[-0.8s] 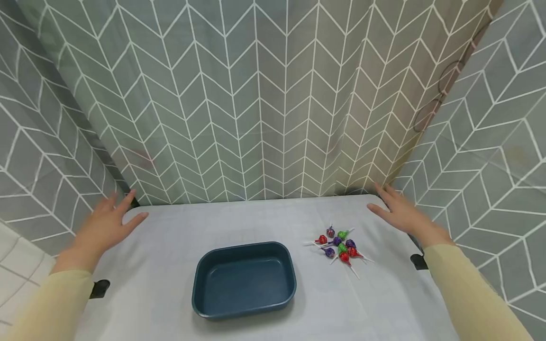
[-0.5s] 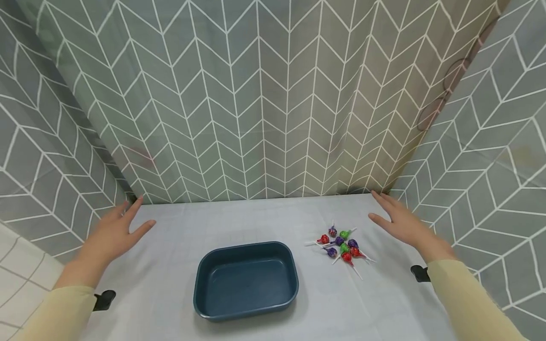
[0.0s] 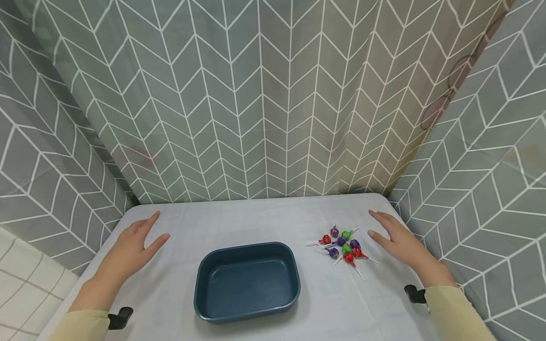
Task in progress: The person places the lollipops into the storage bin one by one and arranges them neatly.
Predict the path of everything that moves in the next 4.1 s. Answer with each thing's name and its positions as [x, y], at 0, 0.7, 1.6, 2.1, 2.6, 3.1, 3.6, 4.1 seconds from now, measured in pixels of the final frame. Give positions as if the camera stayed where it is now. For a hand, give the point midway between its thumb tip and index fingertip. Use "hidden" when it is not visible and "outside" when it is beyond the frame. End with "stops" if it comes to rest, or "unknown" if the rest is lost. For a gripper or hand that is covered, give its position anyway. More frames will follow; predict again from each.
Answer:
red lollipop: [358, 254] [358, 254] [358, 254] [358, 250] [355, 241] [346, 236] [335, 242] [324, 247]
left hand: [157, 226] [175, 246] [195, 264] [201, 265] stops
right hand: [370, 224] [356, 244] [353, 255] [354, 255] [351, 243] [342, 236] [330, 241] [320, 248]

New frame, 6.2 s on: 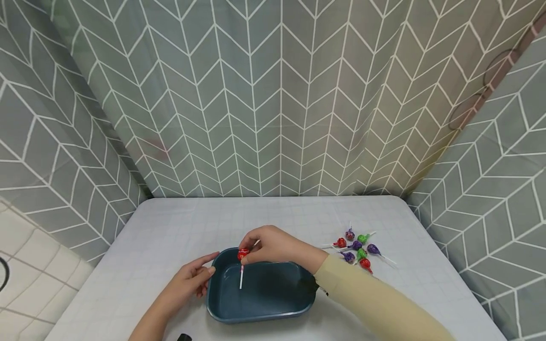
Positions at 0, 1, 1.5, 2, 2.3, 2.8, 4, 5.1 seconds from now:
red lollipop: [243, 257] [224, 280] [224, 283] stops
right hand: [238, 262] [218, 284] [220, 288] [219, 288] [218, 288] [217, 289] [235, 260] [329, 242]

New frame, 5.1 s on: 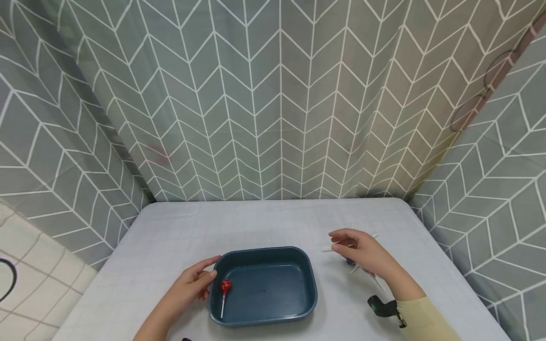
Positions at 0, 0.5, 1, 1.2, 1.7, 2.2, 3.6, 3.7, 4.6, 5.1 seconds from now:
red lollipop: [369, 267] [369, 267] [369, 267] [369, 267] [369, 269] [369, 269] [362, 257] [361, 255] [332, 246] [300, 249]
right hand: [330, 244] [358, 250] [368, 264] [367, 268] [366, 276] [366, 276] [357, 260] [356, 257] [329, 250] [296, 251]

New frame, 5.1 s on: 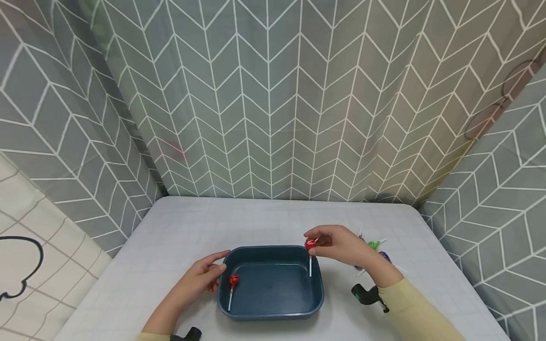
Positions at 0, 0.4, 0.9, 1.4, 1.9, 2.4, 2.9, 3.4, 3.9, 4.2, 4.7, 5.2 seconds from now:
red lollipop: [311, 246] [290, 248] [266, 255] [250, 262] [243, 272] stops
right hand: [306, 248] [286, 250] [261, 259] [246, 265] [239, 276] [237, 277] [237, 278] [238, 278] [237, 276] [236, 279] [238, 278] [242, 268]

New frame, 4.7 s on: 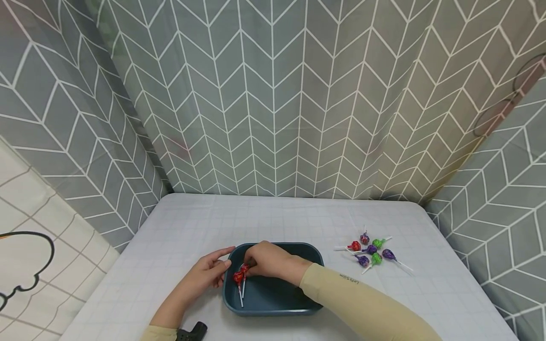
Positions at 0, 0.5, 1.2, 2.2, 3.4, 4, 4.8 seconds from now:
red lollipop: [354, 246] [354, 246] [354, 246] [354, 246] [358, 242] [353, 230] [344, 227]
right hand: [242, 275] [247, 265] [292, 230] [352, 223] [353, 249] [350, 231] [341, 227]

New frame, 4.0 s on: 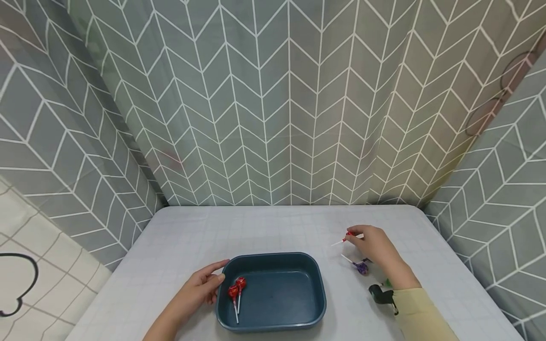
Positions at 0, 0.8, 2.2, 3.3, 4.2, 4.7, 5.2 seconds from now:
red lollipop: [348, 236] [338, 233] [312, 248] [257, 265] [247, 288] [242, 292] [240, 293]
right hand: [346, 237] [336, 233] [309, 249] [254, 270] [244, 293] [242, 297] [240, 299]

